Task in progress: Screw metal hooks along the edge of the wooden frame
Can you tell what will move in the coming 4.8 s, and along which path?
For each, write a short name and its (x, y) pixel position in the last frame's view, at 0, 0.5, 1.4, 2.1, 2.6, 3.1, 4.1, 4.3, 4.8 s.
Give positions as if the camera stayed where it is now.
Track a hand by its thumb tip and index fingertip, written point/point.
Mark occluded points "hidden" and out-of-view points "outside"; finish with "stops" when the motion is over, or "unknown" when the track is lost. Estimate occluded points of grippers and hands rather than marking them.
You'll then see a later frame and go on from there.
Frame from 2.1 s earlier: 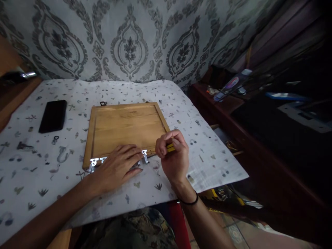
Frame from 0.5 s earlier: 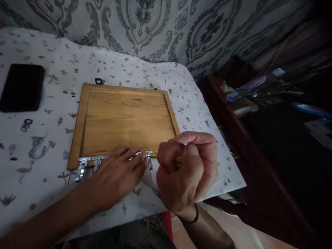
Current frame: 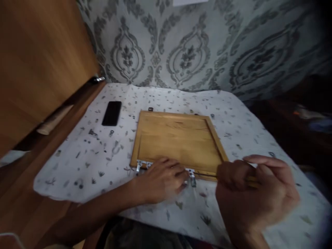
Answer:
yellow-handled screwdriver: (250, 181) hidden hidden hidden (246, 219) (221, 195) (219, 193) stops
silver metal hook: hidden hidden (134, 184) (179, 199) (216, 190) (202, 179) stops
left hand: (184, 184)/(184, 177) (112, 147)/(117, 144) (127, 159)/(118, 153) (186, 191)/(172, 182) (198, 171)/(198, 172) (182, 169)/(201, 178) (180, 168)/(200, 176) stops

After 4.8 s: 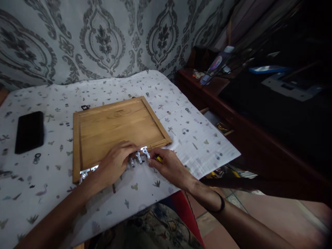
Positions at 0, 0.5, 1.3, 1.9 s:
yellow-handled screwdriver: (158, 158) (159, 159) (182, 147) (150, 135)
left hand: (125, 156)/(145, 153) (126, 160)/(146, 154) (128, 159)/(144, 152) (134, 157)/(143, 151)
right hand: (150, 160)/(152, 163) (150, 160)/(152, 163) (200, 118)/(205, 146) (173, 108)/(176, 137)

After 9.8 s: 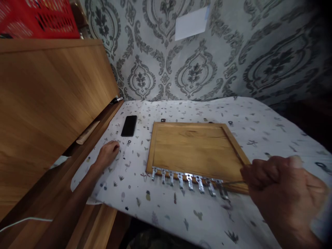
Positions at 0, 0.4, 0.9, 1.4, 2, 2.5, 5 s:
yellow-handled screwdriver: (239, 182) (248, 184) (260, 186) (270, 188) (272, 188) (272, 190) (249, 185)
left hand: (117, 149)/(119, 150) (134, 146)/(134, 146) (222, 180)/(216, 180) (224, 182)/(220, 183) (224, 182)/(221, 184) (224, 184)/(222, 184) (122, 153)/(122, 155)
right hand: (279, 156)/(283, 188) (295, 158)/(287, 188) (318, 165)/(291, 193) (322, 167)/(287, 195) (321, 167)/(289, 195) (319, 167)/(286, 194) (308, 165)/(296, 196)

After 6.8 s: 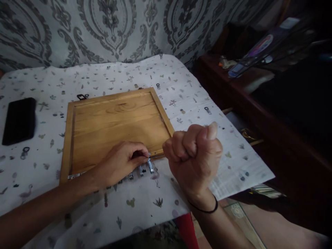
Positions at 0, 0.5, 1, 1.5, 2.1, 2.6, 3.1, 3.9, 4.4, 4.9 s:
yellow-handled screwdriver: (161, 154) (165, 157) (165, 159) (165, 160) (164, 160) (163, 160) (165, 167) stops
left hand: (149, 158)/(147, 162) (151, 158)/(145, 160) (149, 161)/(144, 158) (153, 160)/(144, 159) (131, 158)/(144, 160) (135, 195)/(151, 186) (133, 201)/(149, 168) (136, 198)/(146, 168) (140, 188)/(146, 181) (141, 194)/(150, 184)
right hand: (204, 115)/(198, 157) (213, 116)/(197, 159) (215, 116)/(196, 157) (218, 120)/(195, 158) (212, 117)/(195, 158) (238, 119)/(196, 157) unknown

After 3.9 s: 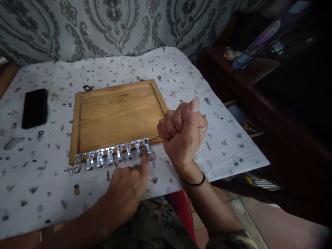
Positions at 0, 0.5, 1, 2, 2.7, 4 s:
yellow-handled screwdriver: (157, 138) (157, 139) (157, 137) (155, 127) (157, 129) (159, 133)
left hand: (135, 178)/(145, 153) (139, 167)/(145, 162) (139, 171)/(148, 164) (147, 140)/(142, 147) (148, 141)/(140, 145) (150, 141)/(138, 145)

